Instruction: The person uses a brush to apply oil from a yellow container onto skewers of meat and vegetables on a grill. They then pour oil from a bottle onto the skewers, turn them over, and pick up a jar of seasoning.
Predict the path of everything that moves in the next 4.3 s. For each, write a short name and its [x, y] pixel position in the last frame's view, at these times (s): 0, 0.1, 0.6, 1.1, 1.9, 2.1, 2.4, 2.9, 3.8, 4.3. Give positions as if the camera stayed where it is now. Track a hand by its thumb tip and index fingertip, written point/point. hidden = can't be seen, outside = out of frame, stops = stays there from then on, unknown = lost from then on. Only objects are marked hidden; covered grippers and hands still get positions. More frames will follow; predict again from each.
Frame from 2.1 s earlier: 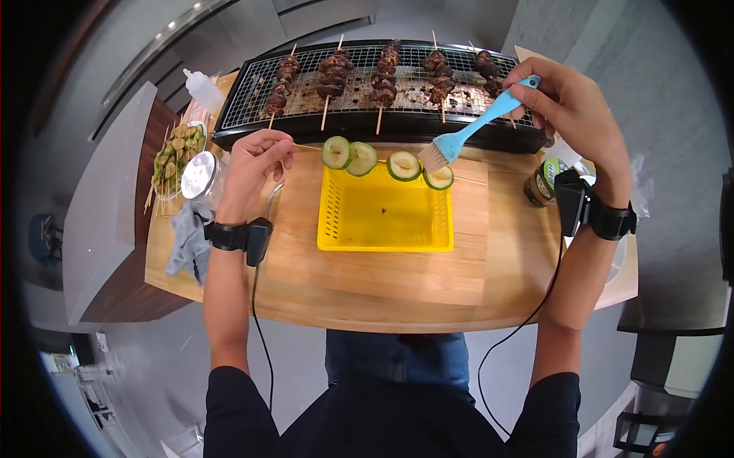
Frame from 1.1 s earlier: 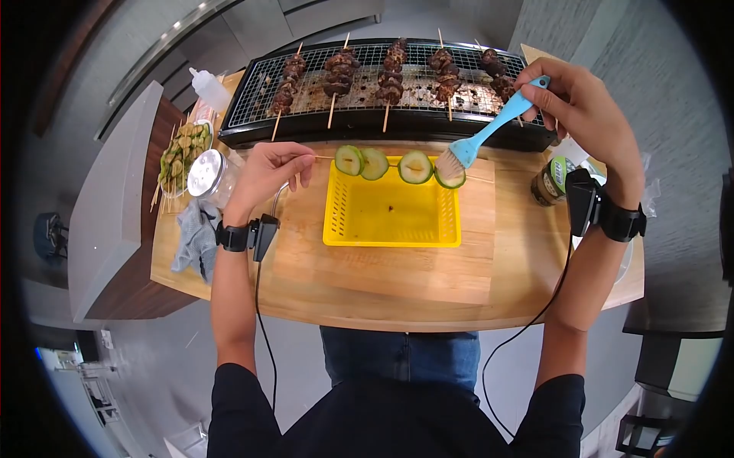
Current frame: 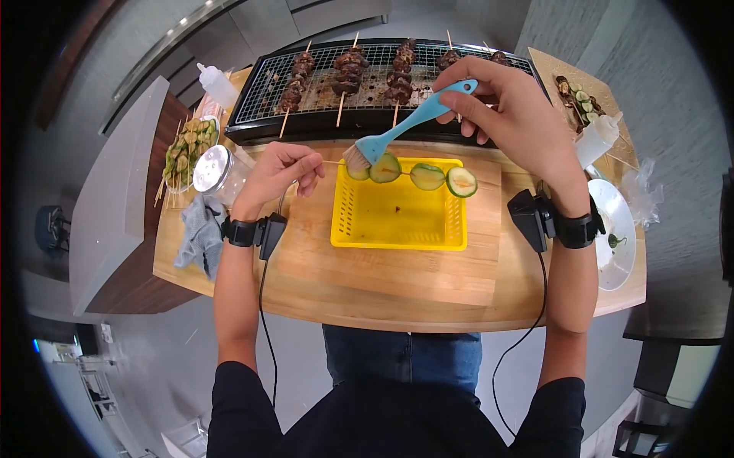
light blue basting brush: [406, 125] [407, 124] [421, 128] [435, 126] [464, 130] [475, 128] [489, 128] [470, 129] [479, 135] [502, 124]
right hand: [448, 99]/[443, 94] [450, 99]/[444, 92] [462, 96]/[455, 92] [477, 91]/[472, 90] [500, 91]/[496, 92] [515, 87]/[509, 88] [525, 85]/[521, 89] [514, 89]/[504, 87] [517, 97]/[511, 95] [544, 89]/[538, 86]

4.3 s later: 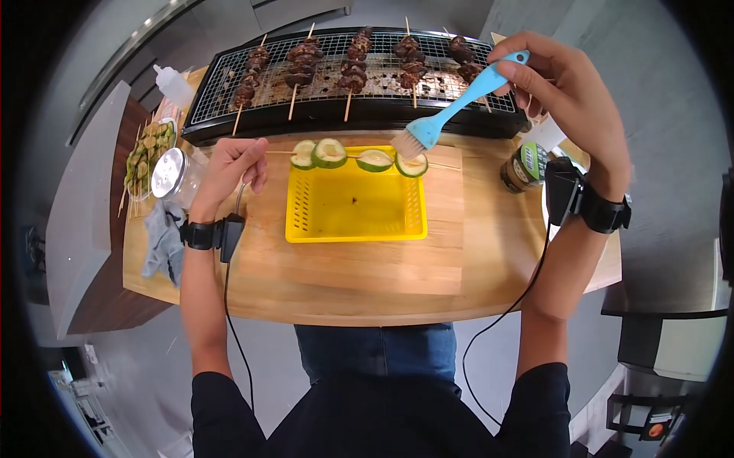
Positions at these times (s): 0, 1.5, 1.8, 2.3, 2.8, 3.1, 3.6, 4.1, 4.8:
light blue basting brush: [458, 105] [465, 107] [460, 106] [467, 105] [470, 105] [500, 47] [424, 118] [423, 141] [430, 164]
skewer of four zucchini slices: [353, 158] [351, 158] [353, 158] [354, 159] [361, 166] [295, 101] [211, 76] [224, 84] [250, 74]
left hand: [263, 141]/[257, 174] [265, 143]/[264, 168] [267, 145]/[270, 164] [265, 149]/[273, 164] [267, 176]/[273, 189] [223, 166]/[234, 181] [193, 124]/[201, 128] [208, 127]/[208, 139] [243, 84]/[228, 91]
right hand: [503, 68]/[497, 65] [503, 67]/[500, 70] [499, 64]/[496, 68] [507, 68]/[503, 67] [516, 63]/[512, 64] [560, 40]/[551, 36] [462, 76]/[458, 78] [446, 103]/[441, 103] [453, 134]/[457, 127]

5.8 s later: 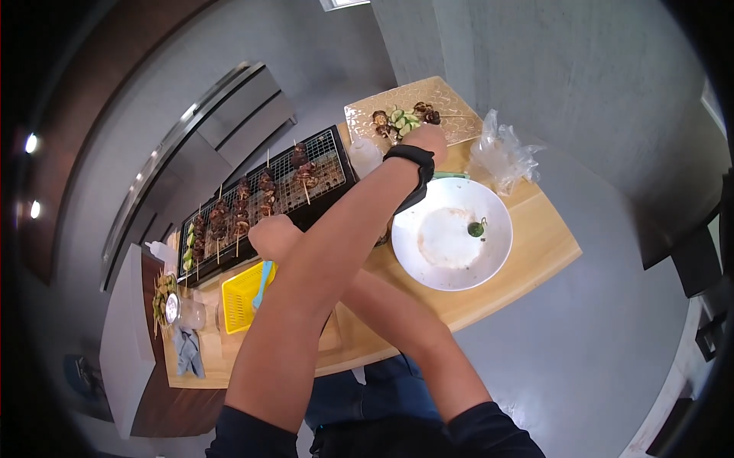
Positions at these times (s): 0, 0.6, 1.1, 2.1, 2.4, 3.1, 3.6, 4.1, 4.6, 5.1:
light blue basting brush: [264, 281] [263, 284] [262, 287] [254, 297] [259, 287] [239, 276] [232, 276] [239, 187] [241, 199] [243, 221]
skewer of five zucchini slices: hidden hidden [398, 120] [322, 80] [226, 168] [231, 240] [243, 251] [241, 247] [255, 275] [258, 278]
left hand: [435, 150]/[432, 154] [408, 122]/[405, 129] [428, 144]/[423, 149] [310, 132]/[324, 148] [204, 242]/[219, 252] [207, 292]/[218, 300] [213, 296]/[222, 298] [211, 293]/[220, 298] [207, 295]/[213, 299] [207, 287]/[213, 293]
right hand: [269, 251]/[268, 246] [276, 259]/[274, 249] [265, 251]/[267, 250] [258, 249]/[250, 236] [271, 265]/[276, 254] [241, 255]/[245, 250] [229, 263]/[230, 254] [233, 166]/[247, 161] [232, 169]/[244, 167] [230, 194]/[243, 192]

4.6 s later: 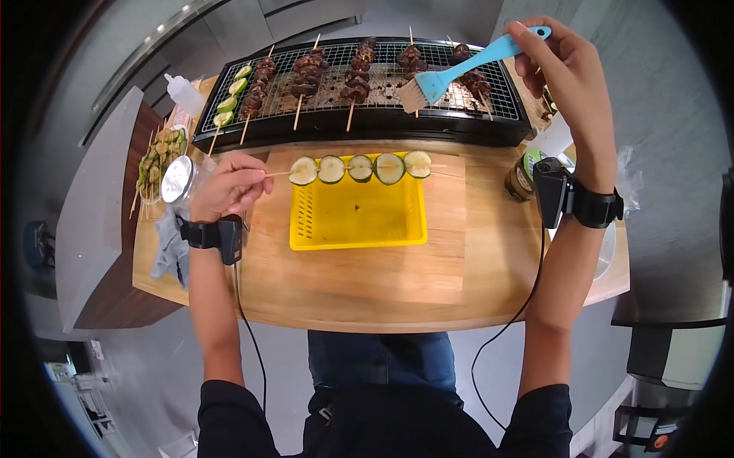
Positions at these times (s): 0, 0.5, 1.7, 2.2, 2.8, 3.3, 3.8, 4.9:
light blue basting brush: [469, 64] [457, 93] [486, 124] [492, 120] [486, 118] [467, 103] [459, 103] [412, 119]
right hand: [514, 28]/[508, 36] [484, 50]/[482, 60] [500, 74]/[506, 79] [497, 73]/[503, 78] [498, 69]/[505, 76] [492, 55]/[494, 67] [480, 51]/[489, 68] [445, 77]/[443, 83]

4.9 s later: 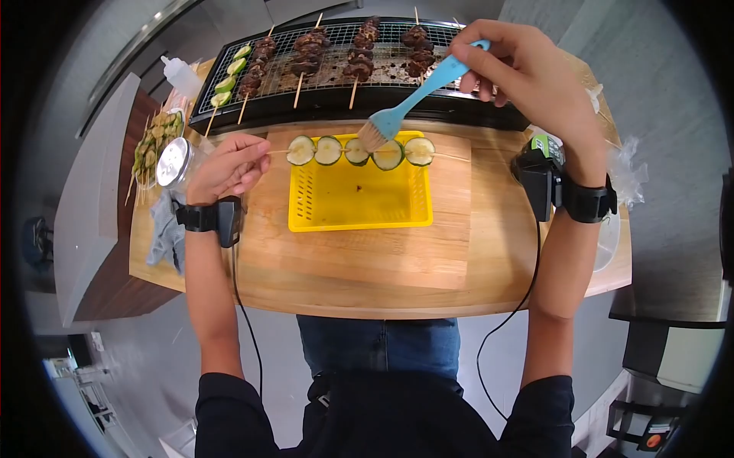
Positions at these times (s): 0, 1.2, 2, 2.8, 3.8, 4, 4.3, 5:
light blue basting brush: [420, 94] [386, 93] [341, 98] [379, 91] [362, 91] [382, 83] [363, 88] [355, 86]
right hand: [455, 52]/[452, 59] [426, 55]/[421, 58] [388, 58]/[380, 54] [417, 48]/[415, 54] [382, 52]/[378, 56] [398, 47]/[397, 51] [386, 51]/[379, 52] [377, 61]/[374, 62]

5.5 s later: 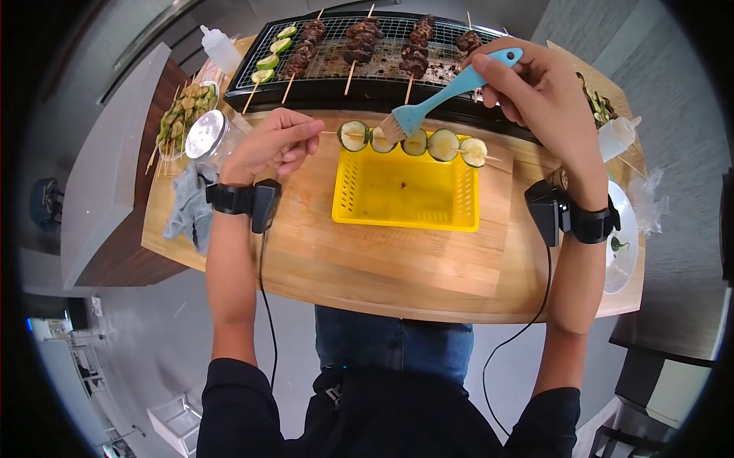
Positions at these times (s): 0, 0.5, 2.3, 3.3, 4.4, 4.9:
light blue basting brush: [446, 94] [476, 92] [517, 100] [496, 85] [493, 88] [501, 104]
right hand: [476, 61]/[469, 65] [505, 47]/[498, 57] [535, 49]/[531, 62] [523, 45]/[516, 49] [520, 46]/[513, 51] [518, 54]/[512, 60]

